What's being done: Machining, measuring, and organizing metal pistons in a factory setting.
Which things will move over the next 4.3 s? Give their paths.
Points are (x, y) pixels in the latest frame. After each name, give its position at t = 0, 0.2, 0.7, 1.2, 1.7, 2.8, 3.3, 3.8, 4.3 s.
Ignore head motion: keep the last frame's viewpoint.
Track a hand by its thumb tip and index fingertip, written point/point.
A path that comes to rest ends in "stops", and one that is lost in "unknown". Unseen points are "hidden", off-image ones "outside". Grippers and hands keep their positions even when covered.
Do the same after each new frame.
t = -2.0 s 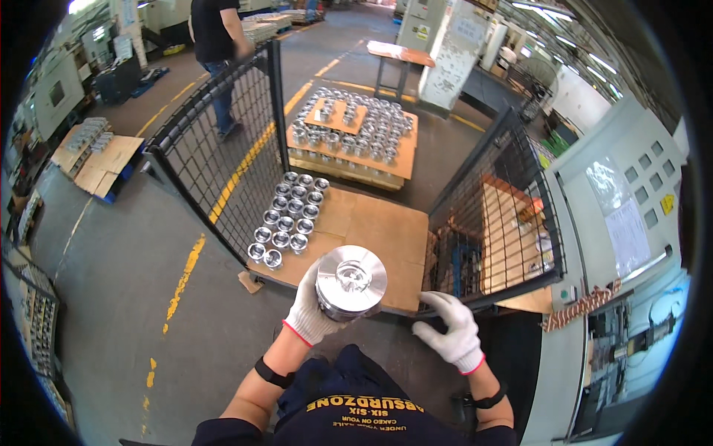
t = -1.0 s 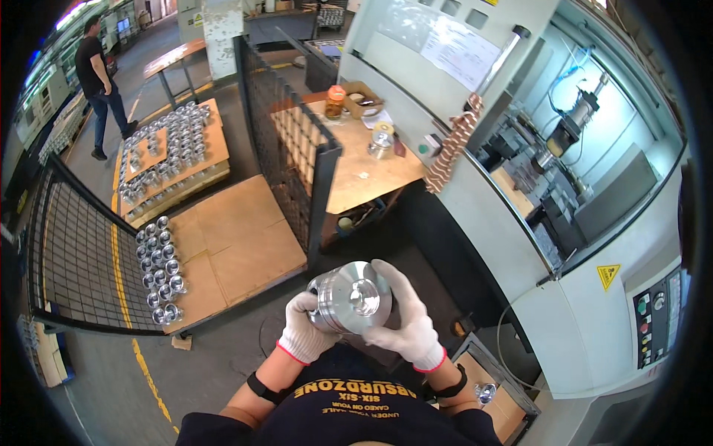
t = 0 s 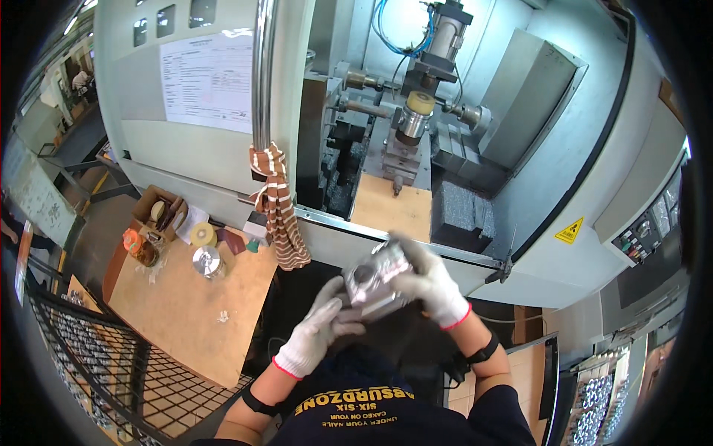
aluminium piston: (377, 281) (396, 200) (378, 185) (381, 189) stops
aluminium piston: (412, 123) (412, 123) (412, 123) (412, 123) (418, 119) (418, 210) stops
yellow cylindrical clamp pad: (420, 104) (420, 104) (420, 104) (423, 103) (486, 178) (423, 263) (394, 299) (366, 284) (325, 248)
air blow gun with hose: (501, 271) (501, 271) (501, 271) (501, 271) (501, 271) (501, 271) (510, 240) (517, 204) (460, 169)
left hand: (334, 300)/(349, 280) (321, 284)/(322, 267) (401, 171)/(394, 163) (407, 133)/(397, 118) (421, 130)/(418, 109) (412, 238)/(433, 253) (377, 276)/(403, 283) (341, 261)/(377, 267) (299, 228)/(338, 232)
right hand: (391, 283)/(391, 241) (388, 206)/(413, 174) (375, 192)/(387, 168) (410, 111)/(425, 102) (476, 189)/(491, 176) (407, 287)/(433, 240) (491, 269)/(503, 267) (507, 219)/(518, 204) (453, 180)/(463, 169)

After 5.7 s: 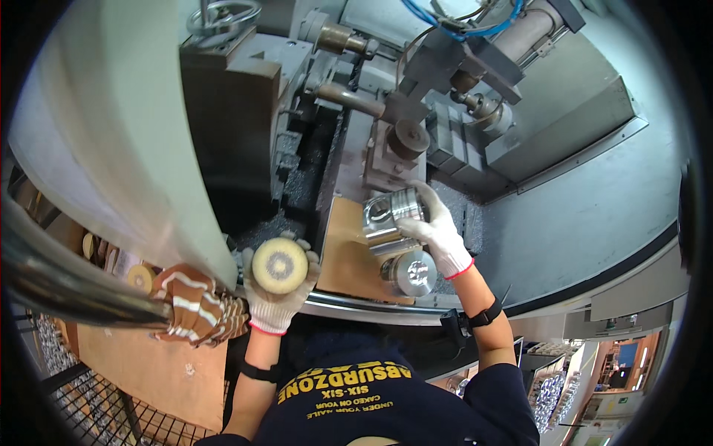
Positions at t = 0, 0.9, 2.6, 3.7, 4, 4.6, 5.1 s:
aluminium piston: (393, 221) (418, 125) (426, 134) stops
aluminium piston: (409, 273) (409, 273) (409, 273) (409, 273) (409, 273) (402, 267) (449, 323)
yellow cylindrical clamp pad: (280, 266) (277, 269) (371, 329) (437, 103) (445, 106) stops
left hand: (243, 249)/(288, 237) (241, 252)/(286, 237) (177, 292)/(193, 276) (349, 289)/(340, 272) (349, 288)/(345, 269) (397, 285)/(402, 239) (439, 338)/(433, 295)
right hand: (397, 223)/(409, 185) (409, 123)/(428, 96) (409, 302)/(355, 301) (422, 111)/(446, 91) (449, 139)/(481, 122) (504, 345)/(497, 343) (597, 325)/(599, 318)

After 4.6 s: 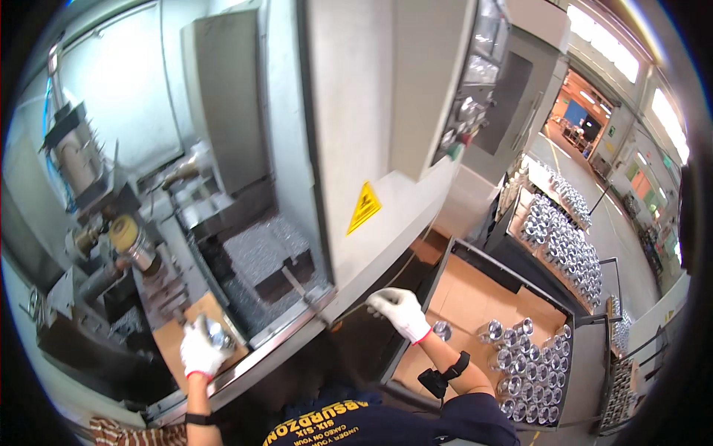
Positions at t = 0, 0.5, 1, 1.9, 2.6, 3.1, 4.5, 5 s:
aluminium piston: (215, 337) (214, 361) outside hidden hidden hidden hidden hidden
aluminium piston: hidden hidden hidden hidden hidden hidden (485, 368) (481, 383)
aluminium piston: hidden hidden hidden hidden hidden hidden (494, 347) (502, 361)
left hand: (230, 349)/(202, 319) (223, 376)/(198, 350) outside outside outside outside (395, 410)/(382, 409) (439, 411)/(424, 408)
right hand: (374, 298)/(372, 301) (468, 158)/(464, 151) (295, 327)/(299, 333) unknown

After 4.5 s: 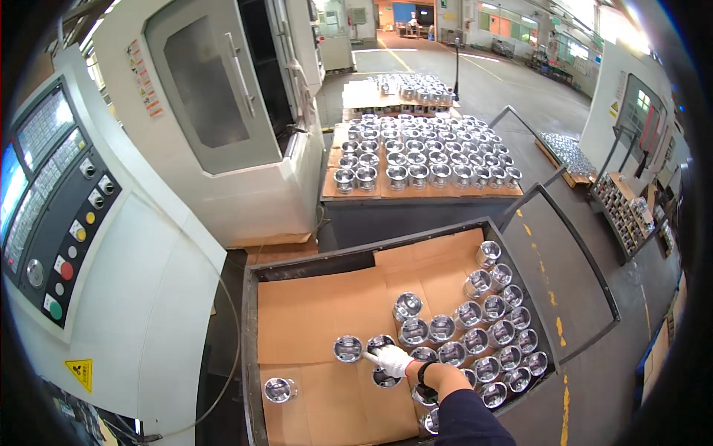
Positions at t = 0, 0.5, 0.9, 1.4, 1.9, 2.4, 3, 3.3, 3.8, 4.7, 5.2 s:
aluminium piston: (385, 377) (375, 410) outside hidden hidden outside hidden hidden hidden hidden hidden
aluminium piston: (381, 347) (383, 377) outside hidden hidden (115, 445) outside hidden hidden (110, 433) (108, 436)
right hand: (381, 362)/(362, 352) (375, 400)/(363, 381) outside unknown

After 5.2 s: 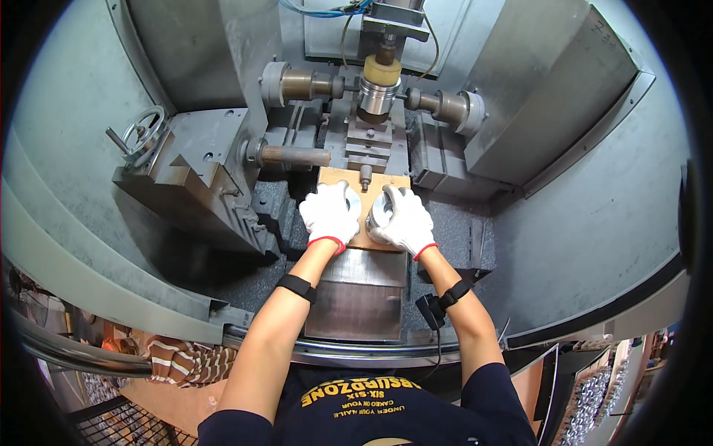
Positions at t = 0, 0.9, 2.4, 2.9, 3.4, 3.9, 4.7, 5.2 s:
left hand: (350, 206)/(340, 187) (327, 281)/(322, 284) (346, 338)/(337, 322) (361, 346)/(353, 322) (354, 406)/(336, 399) (347, 410)/(331, 401) unknown
right hand: (377, 220)/(389, 190) (334, 235)/(324, 191) (329, 204)/(339, 171) (335, 266)/(325, 228) (368, 357)/(358, 333) (383, 376)/(387, 353) (379, 413)/(388, 406) (414, 436)/(419, 429)

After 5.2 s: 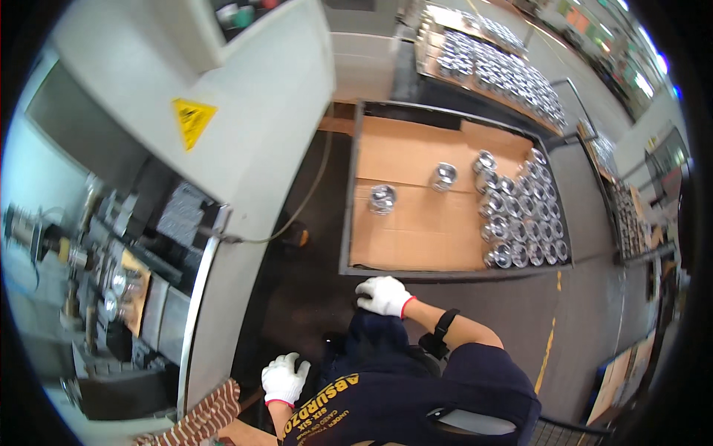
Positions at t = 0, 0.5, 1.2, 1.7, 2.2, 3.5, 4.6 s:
aluminium piston: (94, 262) (94, 262) (94, 262) (94, 262) (94, 262) (94, 262) (113, 277)
yellow cylindrical clamp pad: (69, 255) (69, 255) (69, 255) (69, 255) (69, 255) (69, 255) (127, 225)
aluminium piston: (498, 256) (493, 257) (478, 230) (463, 228) (463, 228) hidden hidden
left hand: (307, 363)/(295, 357) (364, 326)/(350, 321) (385, 322)/(370, 316) (398, 322)/(382, 325) (375, 322)/(360, 325) (151, 397)/(152, 380) (102, 281)/(78, 283)
right hand: (360, 302)/(360, 292) (482, 262)/(487, 262) (460, 255)/(464, 249) (473, 240)/(487, 230) (452, 231)/(459, 218) (97, 296)/(89, 267) (104, 228)/(110, 219)

